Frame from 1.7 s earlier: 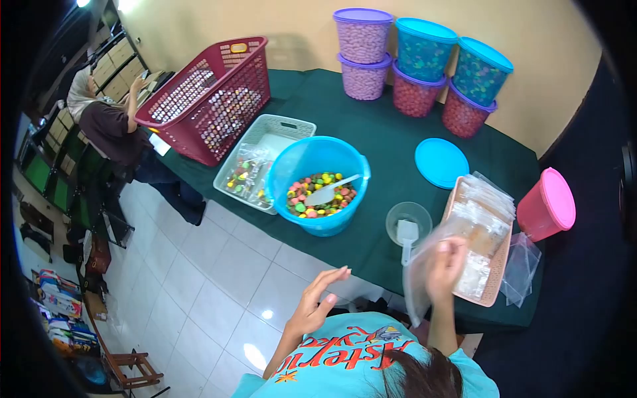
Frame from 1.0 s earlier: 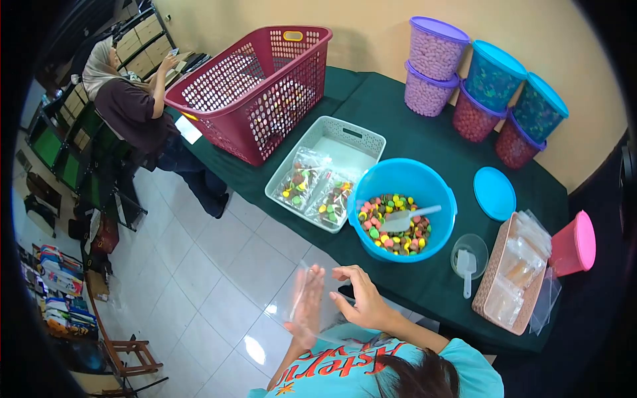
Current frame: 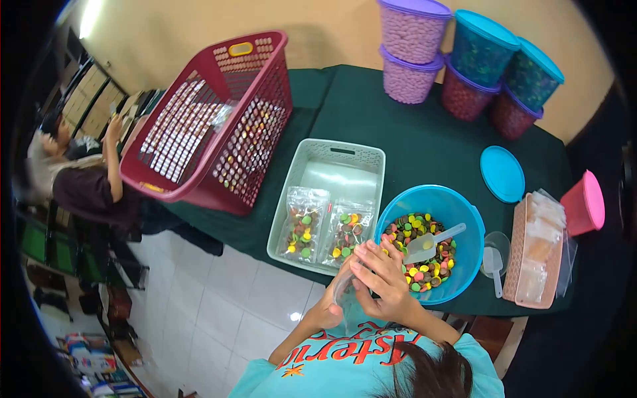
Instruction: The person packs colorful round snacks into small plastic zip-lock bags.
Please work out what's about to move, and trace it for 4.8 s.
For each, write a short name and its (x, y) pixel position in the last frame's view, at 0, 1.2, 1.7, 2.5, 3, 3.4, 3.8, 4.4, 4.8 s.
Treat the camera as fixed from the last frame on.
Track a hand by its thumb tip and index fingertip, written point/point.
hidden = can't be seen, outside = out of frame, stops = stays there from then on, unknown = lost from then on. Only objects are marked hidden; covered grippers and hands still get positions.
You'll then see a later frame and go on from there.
clear zip-lock bag: (343, 294) (326, 266) (370, 277) (545, 253) (543, 246) (541, 245) (546, 250) stops
bunch of small clear bags: (532, 282) (532, 282) (532, 282) (532, 282) (535, 279) (535, 282) (539, 296) (544, 280) (543, 277)
left hand: (339, 306)/(360, 249) (309, 209)/(367, 252) (329, 265)/(420, 234) (550, 295)/(545, 278) (537, 282)/(536, 261) (538, 282)/(537, 266) (546, 303)/(543, 293) (543, 283)/(547, 270) (544, 273)/(544, 257)
right hand: (357, 282)/(351, 266) (357, 247)/(362, 231) (414, 317)/(417, 305) (565, 252)/(564, 249) (559, 245)/(559, 240) (556, 245)/(557, 241) (561, 255)/(562, 253) (555, 297)/(558, 289) (554, 294)/(555, 290)

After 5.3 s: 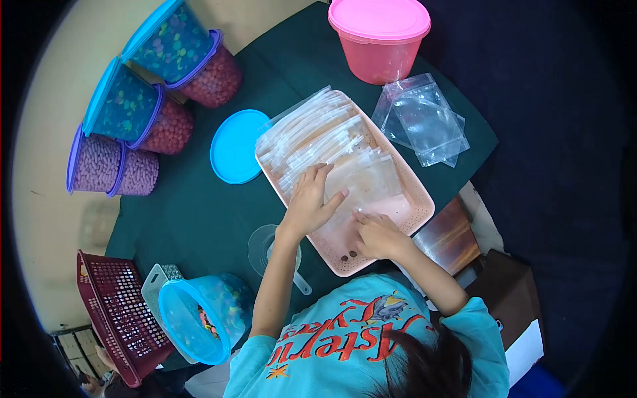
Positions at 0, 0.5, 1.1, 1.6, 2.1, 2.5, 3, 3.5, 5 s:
clear zip-lock bag: hidden hidden (355, 188) (361, 198) (360, 195) (362, 229) (364, 251) (381, 260) outside
bunch of small clear bags: (363, 179) (334, 159) (331, 169) hidden hidden hidden hidden hidden hidden
left hand: (345, 194)/(330, 168) (323, 207)/(313, 181) (315, 209)/(307, 188) (311, 204)/(304, 186) (309, 205)/(294, 182) (282, 257)/(266, 241) (290, 281)/(276, 267) (279, 308)/(271, 288) outside/(187, 374)
right hand: (359, 245)/(358, 228) (345, 217)/(337, 186) (356, 214)/(354, 194) (378, 238)/(384, 225) (381, 242)/(376, 219) (377, 208)/(373, 197) (382, 234)/(381, 229) (406, 248)/(403, 243) (197, 394)/(189, 395)

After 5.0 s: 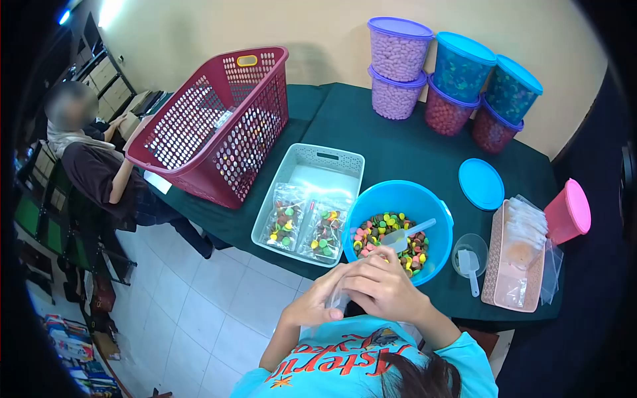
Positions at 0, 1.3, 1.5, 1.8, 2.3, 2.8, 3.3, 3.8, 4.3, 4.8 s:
clear zip-lock bag: (338, 297) (317, 211) (315, 227) (317, 227) (332, 234) (348, 266) (353, 274) (353, 273) (341, 252) (347, 216)
translucent plastic snack scoop: (401, 238) (401, 238) (401, 238) (401, 238) (401, 238) (394, 231) (383, 223) (377, 241) (393, 243) (418, 219)
left hand: (341, 321)/(357, 260) (290, 226)/(294, 188) (313, 263)/(330, 219) (312, 267)/(339, 223) (331, 259)/(339, 212) (350, 292)/(352, 248) (365, 295)/(352, 252) (359, 297)/(353, 251) (337, 281)/(347, 228) (346, 244)/(355, 190)
right hand: (349, 291)/(345, 284) (342, 239)/(341, 236) (310, 245)/(327, 233) (310, 247)/(335, 232) (379, 220)/(377, 212) (403, 240)/(399, 219) (390, 218)/(378, 208) (392, 238)/(373, 229) (406, 260)/(397, 232) (426, 243)/(433, 209)

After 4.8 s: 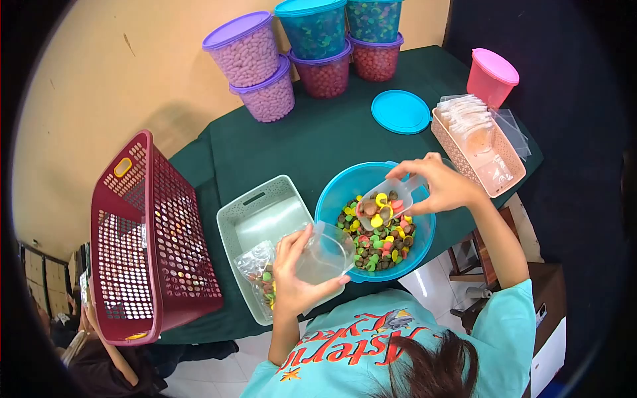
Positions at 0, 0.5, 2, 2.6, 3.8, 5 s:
clear zip-lock bag: (324, 256) (349, 243) (350, 286) (347, 284) (335, 281) (336, 261)
translucent plastic snack scoop: (386, 202) (366, 227) (351, 232) (358, 233) (377, 244) (385, 220)
left hand: (345, 279)/(310, 228) (364, 265)/(336, 215) (378, 304)/(333, 267) (372, 305)/(334, 263) (345, 310)/(334, 255) (374, 269)/(305, 247)
right hand: (411, 218)/(393, 182) (396, 226)/(372, 202) (352, 220)/(340, 225) (364, 225)/(348, 230) (401, 247)/(374, 226) (408, 214)/(377, 196)

